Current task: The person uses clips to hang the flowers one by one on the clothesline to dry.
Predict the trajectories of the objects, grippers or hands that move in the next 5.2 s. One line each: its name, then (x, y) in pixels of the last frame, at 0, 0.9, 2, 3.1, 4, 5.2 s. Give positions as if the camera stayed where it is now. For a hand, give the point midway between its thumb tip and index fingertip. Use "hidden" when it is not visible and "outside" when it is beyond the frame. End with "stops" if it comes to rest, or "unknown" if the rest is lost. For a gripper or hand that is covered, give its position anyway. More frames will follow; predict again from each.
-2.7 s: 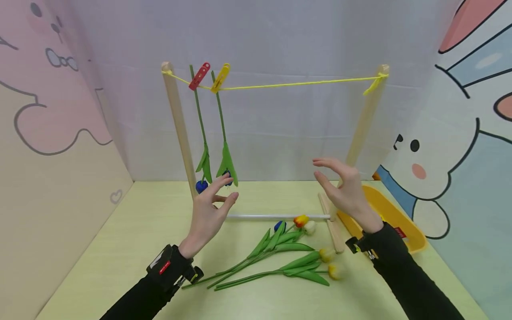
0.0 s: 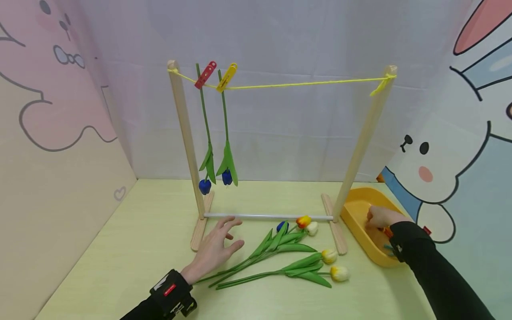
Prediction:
blue tulip: (245, 261) (245, 261) (244, 258) (241, 259) (245, 249) (245, 183)
purple clip: hidden (370, 211) (363, 207) (338, 209) (334, 209) (319, 180)
left hand: (242, 233) (243, 249) (239, 264) (242, 265) (247, 255) (250, 188)
right hand: (367, 223) (368, 213) (360, 199) (344, 210) (340, 211) (324, 180)

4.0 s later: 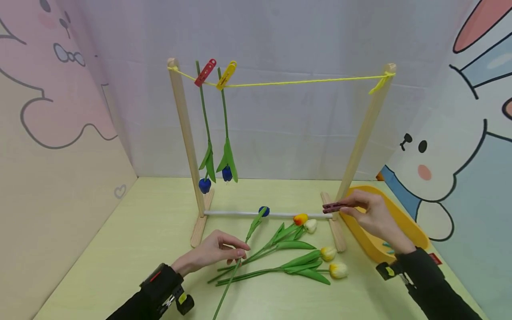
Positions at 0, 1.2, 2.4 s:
blue tulip: (244, 246) (244, 181) hidden
purple clip: (333, 207) (318, 178) hidden
left hand: (246, 252) (250, 186) unknown
right hand: (339, 209) (323, 178) unknown

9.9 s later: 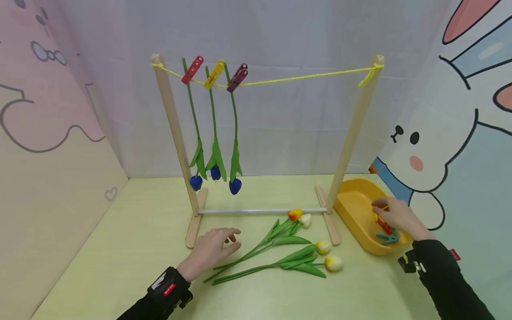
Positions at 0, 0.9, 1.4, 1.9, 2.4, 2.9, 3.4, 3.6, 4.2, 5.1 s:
orange tulip: (254, 251) (254, 251) (254, 251) (254, 251) (254, 251) (254, 251) (254, 251) (253, 249) (254, 253) (260, 226)
yellow clip: (376, 216) hidden hidden (367, 205) (361, 205) (354, 200) (342, 203) (340, 204) (337, 204) (338, 196)
left hand: (240, 240) (237, 242) (238, 243) (239, 244) (239, 250) (238, 260) (239, 262) (239, 261) (246, 262) (256, 234)
right hand: (371, 208) (374, 218) (370, 207) (370, 198) (360, 201) (351, 198) (344, 203) (341, 204) (339, 203) (342, 196)

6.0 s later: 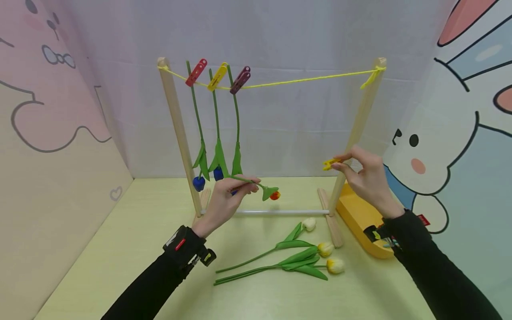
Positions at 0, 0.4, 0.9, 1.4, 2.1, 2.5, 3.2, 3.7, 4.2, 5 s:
orange tulip: (251, 182) (256, 166) (260, 153) (261, 134) (259, 127) stops
yellow clip: (330, 164) (318, 140) (303, 109) (285, 84) (275, 76) (273, 77) (272, 77) (270, 77) (269, 76) (266, 78)
left hand: (257, 187) (258, 170) (262, 149) (265, 127) (264, 116) stops
right hand: (334, 165) (322, 140) (305, 106) (286, 80) (277, 71) (275, 71) (274, 70) (272, 67) (271, 65) (267, 68)

